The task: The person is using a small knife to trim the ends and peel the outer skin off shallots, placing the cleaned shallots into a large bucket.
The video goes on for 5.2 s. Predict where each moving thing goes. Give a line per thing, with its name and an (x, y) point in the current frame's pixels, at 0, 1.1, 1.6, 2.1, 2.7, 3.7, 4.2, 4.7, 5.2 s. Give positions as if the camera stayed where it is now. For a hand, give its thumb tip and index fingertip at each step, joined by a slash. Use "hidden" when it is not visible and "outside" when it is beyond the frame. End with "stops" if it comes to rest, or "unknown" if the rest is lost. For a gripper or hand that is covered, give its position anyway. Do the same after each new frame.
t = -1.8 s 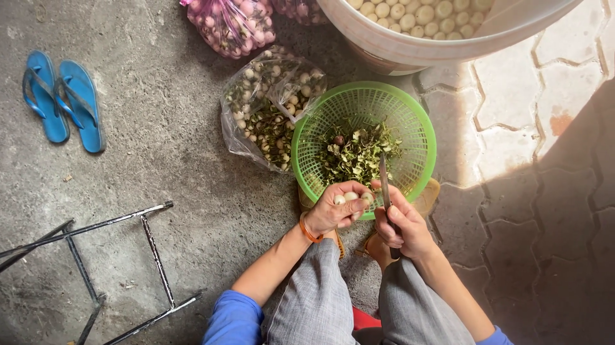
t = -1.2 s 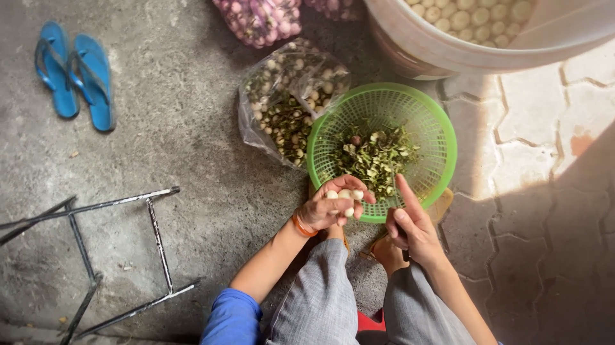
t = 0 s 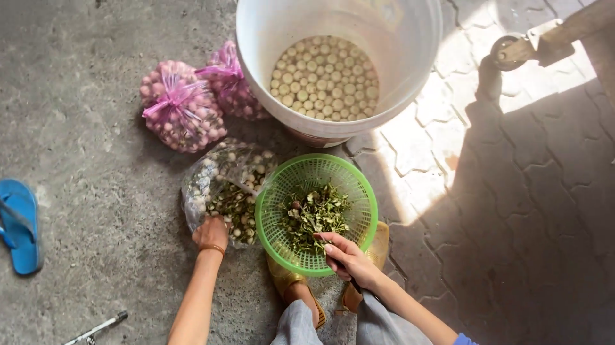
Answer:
small knife: (338, 263) (339, 256) (328, 254) (357, 244) (362, 267) (414, 211) (418, 215) (345, 227) (336, 247)
green plastic basket: (316, 214) (316, 214) (316, 214) (316, 214) (316, 214) (349, 206) (353, 202) stops
handful of small white shallots: hidden (306, 235) (307, 247) (328, 251) (306, 98) hidden hidden hidden hidden
left hand: (229, 222)/(222, 225) (312, 232)/(316, 223) (325, 250)/(326, 236) (336, 243)/(344, 235) (322, 110)/(303, 66) (202, 231)/(204, 227) (204, 233)/(175, 233) (256, 199)/(254, 196) (311, 230)/(310, 218)
right hand: (326, 248)/(314, 238) (333, 257)/(326, 224) (334, 265)/(326, 236) (362, 246)/(345, 232) (351, 249)/(352, 216) (398, 210)/(424, 188) (408, 212)/(438, 198) (345, 240)/(355, 208) (337, 254)/(329, 224)

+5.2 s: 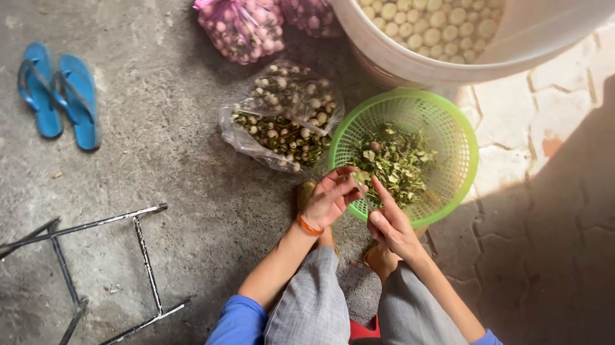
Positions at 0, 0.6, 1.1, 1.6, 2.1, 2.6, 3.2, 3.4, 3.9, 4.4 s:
small knife: (375, 206) (377, 203) (386, 215) (383, 217) (383, 202) (361, 211) (389, 203) (396, 213) (391, 213) (369, 200)
handful of small white shallots: (360, 179) (375, 199) (373, 198) (363, 194) (300, 135) (349, 201) (363, 204) (327, 189) stops
left hand: (353, 181)/(355, 167) (378, 205)/(382, 184) (376, 203)/(375, 184) (359, 192)/(364, 181) (304, 138)/(300, 132) (357, 206)/(358, 190) (363, 199)/(370, 188) (334, 172)/(336, 170) (301, 122)/(296, 114) (337, 175)/(341, 171)
right hand: (374, 214)/(375, 180) (382, 214)/(382, 195) (387, 219)/(380, 189) (384, 211)/(377, 185) (383, 205)/(389, 175) (364, 221)/(362, 190) (392, 206)/(382, 184) (397, 202)/(391, 181) (391, 199)/(401, 176) (371, 206)/(373, 174)

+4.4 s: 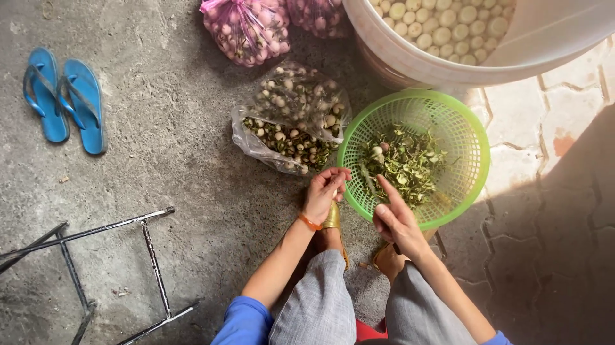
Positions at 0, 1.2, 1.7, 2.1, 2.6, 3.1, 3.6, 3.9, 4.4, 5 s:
small knife: (379, 201) (394, 221) (390, 220) (419, 214) (417, 221) (393, 227) (370, 215) (374, 215) (416, 214) (398, 215)
handful of small white shallots: (336, 190) (387, 208) (375, 211) (383, 210) (344, 189) (313, 172) (352, 202) (360, 209) (375, 217) (374, 207)
left hand: (345, 175)/(348, 171) (388, 210)/(389, 198) (384, 219)/(383, 208) (386, 217)/(391, 202) (313, 137)/(313, 134) (317, 157)/(317, 151) (365, 206)/(364, 192) (379, 210)/(379, 199) (385, 212)/(392, 201) (391, 211)/(389, 197)
right hand: (381, 207)/(382, 175) (398, 230)/(397, 194) (394, 229)/(389, 208) (422, 213)/(414, 190) (419, 209)/(414, 189) (391, 219)/(386, 193) (374, 225)/(372, 195) (382, 225)/(381, 207) (421, 211)/(410, 194) (407, 223)/(399, 198)

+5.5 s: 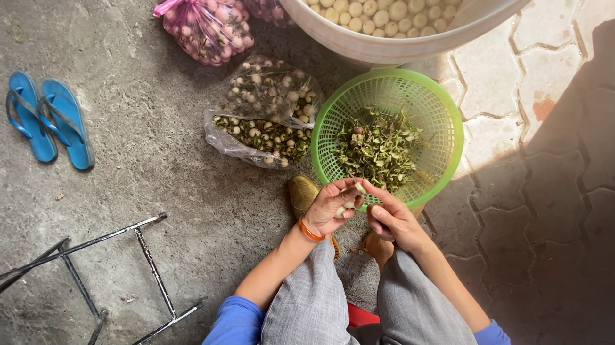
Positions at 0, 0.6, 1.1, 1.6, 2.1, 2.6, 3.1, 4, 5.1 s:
small knife: (373, 207) (389, 190) (385, 201) (357, 199) (367, 205) (398, 196) (377, 210) (395, 190) (397, 181)
handful of small white shallots: (350, 201) (285, 159) (308, 169) (334, 181) (341, 191) (356, 205) (351, 203) (303, 163) (245, 130)
left hand: (355, 187)/(363, 183) (300, 155)/(302, 150) (271, 133)/(267, 130) (347, 186)/(346, 172) (357, 199)/(359, 185) (363, 195)/(373, 188) (357, 189)/(365, 183) (305, 150)/(307, 147) (254, 121)/(253, 116)
right hand: (376, 209)/(364, 182) (389, 186)/(387, 163) (381, 181)/(382, 158) (356, 204)/(353, 170) (370, 215)/(360, 188) (399, 199)/(393, 182) (381, 216)/(368, 188) (396, 184)/(384, 164) (397, 180)/(386, 163)

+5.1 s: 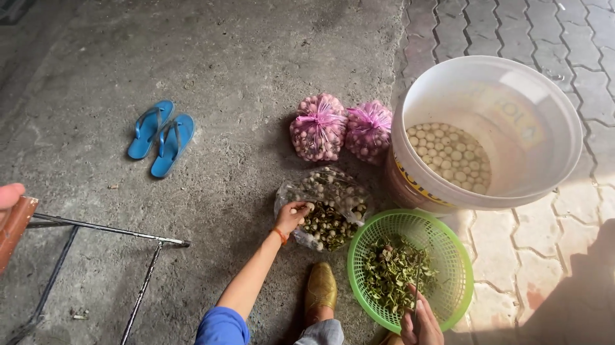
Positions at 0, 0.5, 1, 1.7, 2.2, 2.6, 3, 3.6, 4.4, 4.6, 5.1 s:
small knife: (415, 305) (397, 305) (406, 315) (398, 304) (418, 311) (414, 312) (414, 317) (411, 315) (399, 283) (400, 279) (390, 275)
handful of small white shallots: (299, 212) (367, 263) (392, 297) (378, 300) (384, 300) (381, 279) (501, 122) hidden hidden hidden hidden
handful of small white shallots: hidden hidden hidden hidden hidden hidden hidden hidden (322, 236) (333, 244) (364, 267)
left hand: (311, 209)/(310, 205) (369, 250)/(379, 250) (400, 291)/(405, 282) (394, 299)/(396, 293) (392, 291)/(399, 290) (387, 265)/(394, 262) (472, 135)/(441, 88) (307, 244)/(309, 237) (326, 232)/(326, 231) (356, 254)/(357, 250) (363, 260)/(363, 254)
right hand: (417, 303)/(408, 287) (400, 307)/(397, 279) (410, 308)/(415, 282) (397, 314)/(407, 290) (428, 309)/(414, 290) (420, 311)/(436, 287) (417, 308)/(439, 288) (415, 310)/(433, 288) (400, 293)/(422, 274) (400, 291)/(424, 273) (393, 298)/(397, 273)

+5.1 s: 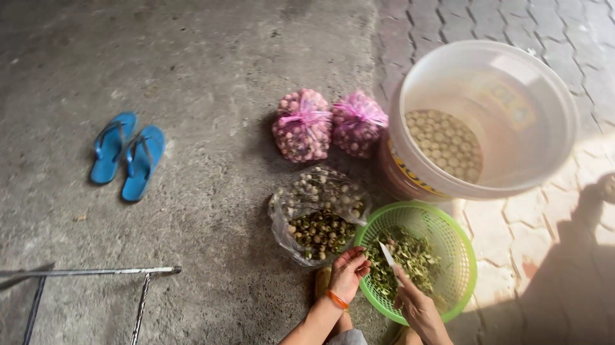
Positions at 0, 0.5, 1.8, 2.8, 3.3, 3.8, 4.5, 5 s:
small knife: (394, 267) (420, 307) (407, 300) (414, 308) (408, 306) (388, 294) (411, 304) (418, 300)
handful of small white shallots: (368, 263) (407, 285) (396, 285) (380, 281) (379, 282) (377, 282) (398, 286) hidden
left hand: (365, 256)/(364, 250) (407, 285)/(407, 277) (392, 281)/(395, 276) (383, 278)/(386, 268) (317, 236)/(317, 233) (379, 287)/(378, 276) (395, 287)/(397, 281) (324, 249)/(323, 239)
right hand: (401, 290)/(401, 265) (421, 298)/(416, 271) (410, 301)/(405, 275) (416, 294)/(416, 269) (409, 296)/(415, 271) (394, 305)/(389, 274) (419, 308)/(409, 277) (422, 297)/(421, 274)

